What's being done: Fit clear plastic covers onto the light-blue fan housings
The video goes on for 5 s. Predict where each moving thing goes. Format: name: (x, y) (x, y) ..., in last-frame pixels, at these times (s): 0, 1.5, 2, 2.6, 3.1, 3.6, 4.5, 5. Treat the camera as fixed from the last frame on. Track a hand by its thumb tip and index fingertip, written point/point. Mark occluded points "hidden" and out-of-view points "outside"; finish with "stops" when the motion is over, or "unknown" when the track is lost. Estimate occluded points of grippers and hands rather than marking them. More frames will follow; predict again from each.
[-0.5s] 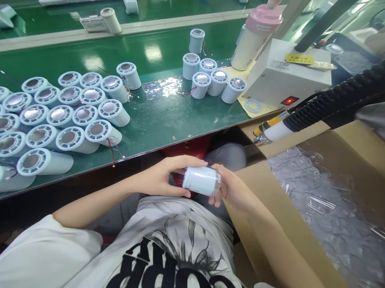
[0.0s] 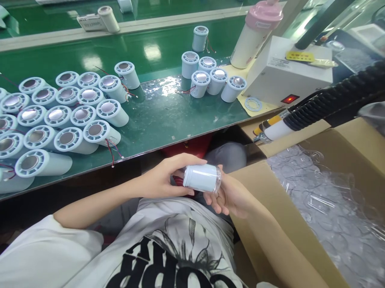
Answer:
light-blue fan housing: (200, 178) (156, 3) (168, 22) stops
light-blue fan housing: (189, 63) (189, 63) (184, 61) (150, 132) (181, 173) (185, 177) (199, 171) (200, 176)
clear plastic cover: (205, 178) (158, 9) (168, 26) stops
clear plastic cover: hidden hidden hidden (291, 170) (215, 160) (206, 169) (205, 172) (206, 177)
left hand: (193, 197)/(207, 162) (166, 17)/(160, 36) (191, 59)/(189, 55) (157, 112)/(166, 126) (193, 157)/(192, 165) (199, 168)/(197, 173) (198, 184)/(203, 157) (194, 197)/(209, 158)
right hand: (211, 162)/(200, 187) (273, 157)/(273, 146) (268, 153)/(262, 154) (302, 162)/(276, 171) (205, 172)/(200, 156) (200, 179)/(199, 175) (207, 188)/(206, 171) (211, 192)/(211, 168)

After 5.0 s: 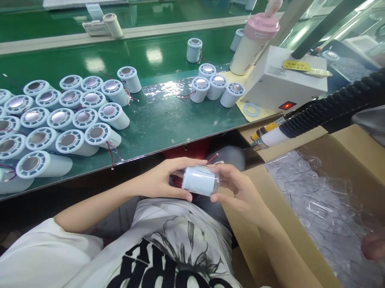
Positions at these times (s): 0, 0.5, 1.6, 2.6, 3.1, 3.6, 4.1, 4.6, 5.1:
light-blue fan housing: (199, 180) (199, 181) (201, 182) (202, 180) (168, 40) (176, 37) stops
light-blue fan housing: (199, 89) (199, 89) (199, 89) (199, 89) (199, 89) (193, 86) (184, 162) (183, 176) (192, 176)
clear plastic cover: (205, 182) (205, 183) (206, 183) (206, 182) (168, 44) (176, 41) stops
clear plastic cover: hidden hidden hidden hidden hidden hidden (215, 176) (214, 166) (215, 181)
left hand: (192, 200)/(208, 162) (190, 199)/(208, 164) (191, 200)/(209, 168) (194, 190)/(201, 165) (177, 43)/(165, 44) (184, 86)/(203, 91) (194, 139)/(191, 155) (195, 156)/(192, 171) (201, 184)/(202, 169)
right hand: (209, 196)/(210, 172) (213, 184)/(211, 171) (211, 166)/(199, 192) (207, 188)/(200, 169) (276, 163)/(282, 173) unknown

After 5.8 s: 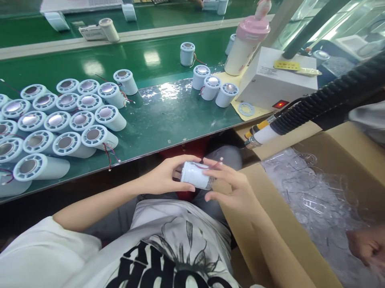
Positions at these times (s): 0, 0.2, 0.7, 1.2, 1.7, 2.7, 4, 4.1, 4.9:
light-blue fan housing: (195, 174) (196, 174) (197, 181) (197, 184) (196, 185) (195, 181) (152, 5) (179, 47) (179, 47)
light-blue fan housing: (201, 77) (201, 77) (201, 77) (201, 77) (201, 77) (201, 77) (201, 77) (201, 77) (174, 175)
clear plastic cover: (202, 177) (202, 175) (205, 183) (204, 186) (202, 187) (198, 182) hidden hidden (178, 45)
clear plastic cover: hidden hidden hidden hidden hidden hidden hidden (313, 174) (200, 162)
left hand: (196, 191)/(201, 162) (195, 191)/(201, 159) (191, 201)/(208, 164) (188, 204)/(208, 167) (187, 203)/(207, 169) (190, 201)/(201, 163) (175, 51)/(175, 40) (185, 67)/(188, 51) (185, 158)/(187, 163)
right hand: (205, 190)/(203, 173) (205, 188)/(204, 170) (206, 197)/(207, 172) (209, 191)/(207, 174) (212, 176)/(206, 181) (203, 196)/(202, 177) (288, 160)/(292, 169) (299, 164)/(298, 170) (196, 173)/(187, 153)

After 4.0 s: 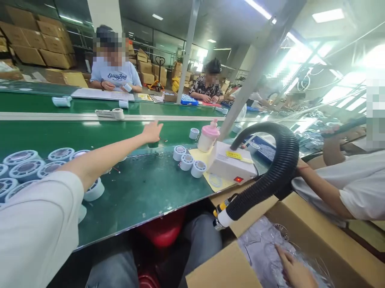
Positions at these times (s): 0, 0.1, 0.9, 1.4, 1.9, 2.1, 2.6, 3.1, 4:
light-blue fan housing: (153, 138) (190, 135) stops
light-blue fan housing: (179, 153) (179, 153) (146, 276) (164, 266) (167, 271) (167, 279) (167, 286) (167, 287) (164, 282)
clear plastic cover: hidden (298, 265) (175, 260) (179, 277) (168, 280) (168, 287) outside outside (167, 287)
left hand: (167, 138)/(168, 132) (173, 148)/(176, 138) (161, 247)/(163, 254) outside/(177, 248) outside/(178, 242) outside/(180, 248) outside/(181, 253) outside/(181, 256) outside/(177, 246)
right hand: (270, 242)/(278, 255) (281, 248)/(284, 257) (172, 269)/(165, 238) (179, 262)/(182, 278) outside/(177, 268) outside/(181, 265) outside/(183, 264) (186, 269)/(184, 269) outside/(181, 266)

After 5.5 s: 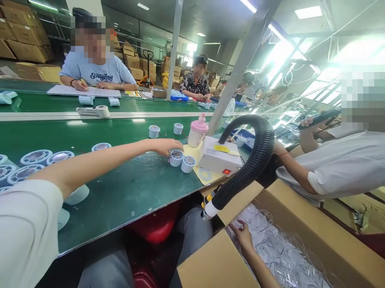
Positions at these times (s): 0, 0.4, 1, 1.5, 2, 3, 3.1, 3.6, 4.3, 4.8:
light-blue fan housing: (176, 158) (162, 165) outside (138, 281) outside (158, 269) (159, 272) (158, 277) (207, 224) (178, 262)
clear plastic cover: hidden hidden (170, 275) (185, 273) (171, 274) (167, 270) (167, 273) (165, 278) (207, 226) (184, 265)
left hand: (168, 154)/(181, 150) (166, 169)/(170, 161) (156, 251)/(153, 282) (158, 244)/(156, 273) (160, 279)/outside outside/(168, 243) outside/(170, 243) outside/(169, 244) (204, 226)/(205, 207) outside/(185, 240)

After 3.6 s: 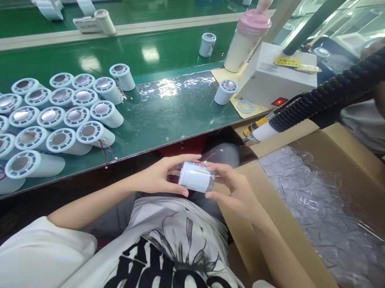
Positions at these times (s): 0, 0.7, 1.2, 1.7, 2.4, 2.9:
light-blue fan housing: (195, 177) (231, 145) (208, 170) (205, 182) (202, 182) (201, 181)
clear plastic cover: (201, 178) (235, 150) (215, 173) (214, 185) (209, 184) (207, 184)
left hand: (188, 195)/(203, 158) (239, 148)/(239, 134) (202, 187)/(220, 156) (195, 200)/(220, 165) (192, 200)/(216, 166) (192, 199)/(214, 167)
right hand: (206, 193)/(206, 170) (236, 157)/(244, 149) (218, 189)/(224, 169) (222, 197)/(221, 174) (224, 171)/(213, 178) (216, 166)/(196, 182)

